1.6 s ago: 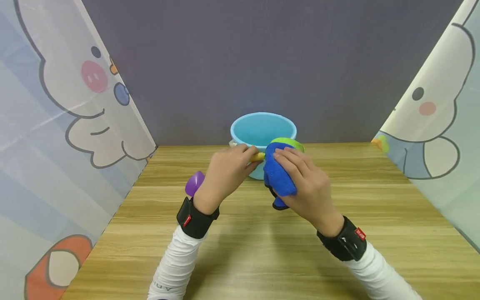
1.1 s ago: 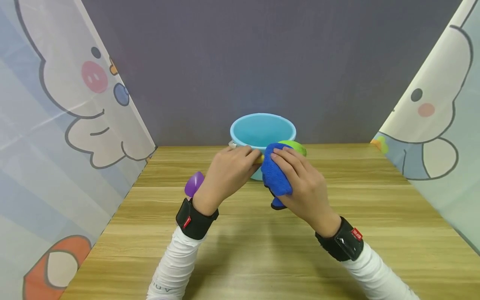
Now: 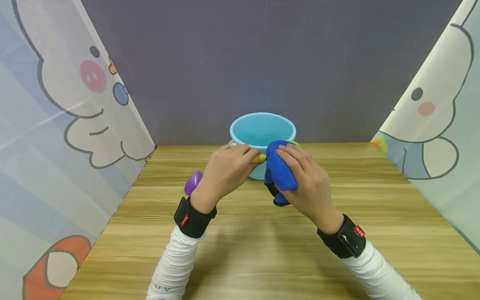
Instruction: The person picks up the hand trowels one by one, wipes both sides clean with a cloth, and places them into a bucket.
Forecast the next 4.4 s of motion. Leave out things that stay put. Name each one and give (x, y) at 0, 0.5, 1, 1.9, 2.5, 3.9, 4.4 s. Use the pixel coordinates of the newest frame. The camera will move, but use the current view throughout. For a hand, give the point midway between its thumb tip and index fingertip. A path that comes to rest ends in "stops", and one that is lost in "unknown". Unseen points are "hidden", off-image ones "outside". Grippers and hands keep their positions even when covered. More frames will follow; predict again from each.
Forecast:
blue cloth: (281, 170) (281, 169) (281, 169) (285, 166) (289, 164) (288, 165) (293, 163)
right hand: (277, 167) (278, 166) (279, 165) (285, 161) (286, 157) (281, 162) (287, 158)

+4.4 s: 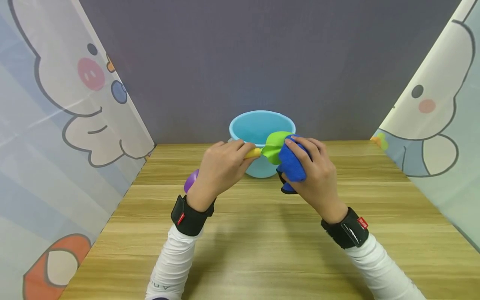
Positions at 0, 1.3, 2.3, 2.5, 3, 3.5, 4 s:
blue cloth: (293, 162) (305, 154) (294, 165) (286, 168) stops
right hand: (287, 157) (305, 144) (290, 159) (279, 164) stops

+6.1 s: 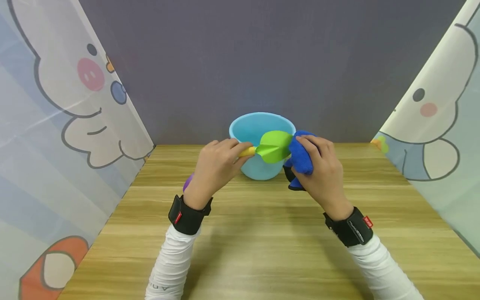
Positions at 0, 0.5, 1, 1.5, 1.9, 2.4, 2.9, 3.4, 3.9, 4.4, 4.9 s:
green trowel with yellow handle: (259, 150) (253, 122) (257, 127) (260, 145) hidden hidden hidden hidden hidden hidden hidden
purple trowel with pink handle: (186, 185) (186, 185) (186, 185) (186, 185) (186, 185) (186, 185) (186, 185) (186, 185) (194, 197) (195, 192) (203, 170)
left hand: (252, 151) (247, 126) (251, 128) (253, 139) (254, 140) (257, 140) (249, 126) (197, 159) (186, 210) (184, 203) (188, 178)

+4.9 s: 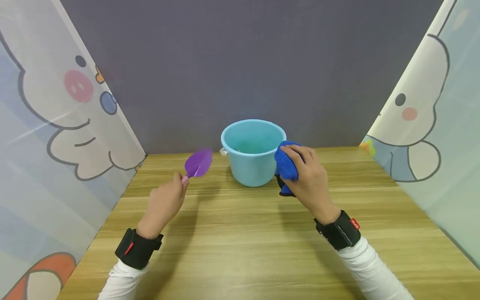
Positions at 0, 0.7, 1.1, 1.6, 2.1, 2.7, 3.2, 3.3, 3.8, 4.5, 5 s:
purple trowel with pink handle: (190, 176) (231, 148) (250, 146) (250, 154) (251, 152) (252, 153) (254, 152) (254, 151) (254, 151) (250, 150) (249, 150)
blue cloth: (287, 166) (288, 165) (269, 166) (263, 169) (265, 168) (266, 167) (269, 164) (270, 163) (275, 161) (279, 157) (283, 155)
left hand: (178, 185) (221, 157) (240, 157) (244, 160) (245, 162) (247, 162) (247, 163) (247, 162) (246, 162) (242, 160) (242, 159)
right hand: (283, 162) (282, 160) (264, 166) (258, 166) (260, 164) (262, 163) (265, 159) (266, 159) (270, 156) (276, 152) (281, 149)

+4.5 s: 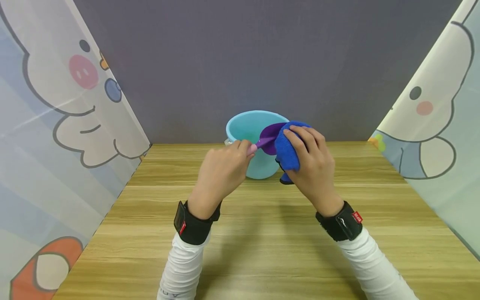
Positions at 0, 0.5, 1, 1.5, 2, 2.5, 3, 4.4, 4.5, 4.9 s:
purple trowel with pink handle: (261, 143) (259, 143) (259, 142) (257, 142) (251, 140) (249, 140) (251, 137) (260, 148) stops
blue cloth: (287, 151) (291, 149) (298, 146) (303, 144) (309, 142) (314, 142) (307, 151) (274, 162) (274, 162) (278, 160)
left hand: (249, 152) (249, 151) (248, 152) (248, 150) (242, 147) (240, 145) (243, 143) (258, 149) stops
right hand: (284, 145) (289, 142) (297, 138) (304, 134) (310, 131) (316, 130) (304, 142) (268, 160) (269, 159) (272, 157)

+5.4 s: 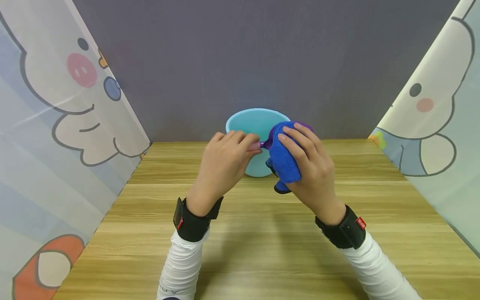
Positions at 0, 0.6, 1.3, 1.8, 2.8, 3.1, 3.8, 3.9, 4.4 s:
purple trowel with pink handle: (265, 145) (264, 145) (263, 143) (262, 143) (261, 142) (260, 142) (260, 141) (260, 140) (256, 138)
blue cloth: (284, 156) (288, 154) (295, 151) (300, 149) (300, 148) (301, 147) (306, 145) (307, 144) (310, 142)
left hand: (260, 145) (259, 146) (258, 144) (257, 144) (255, 143) (254, 142) (254, 142) stops
right hand: (279, 150) (282, 149) (291, 144) (294, 140) (296, 137) (298, 137) (304, 134) (304, 133) (309, 131)

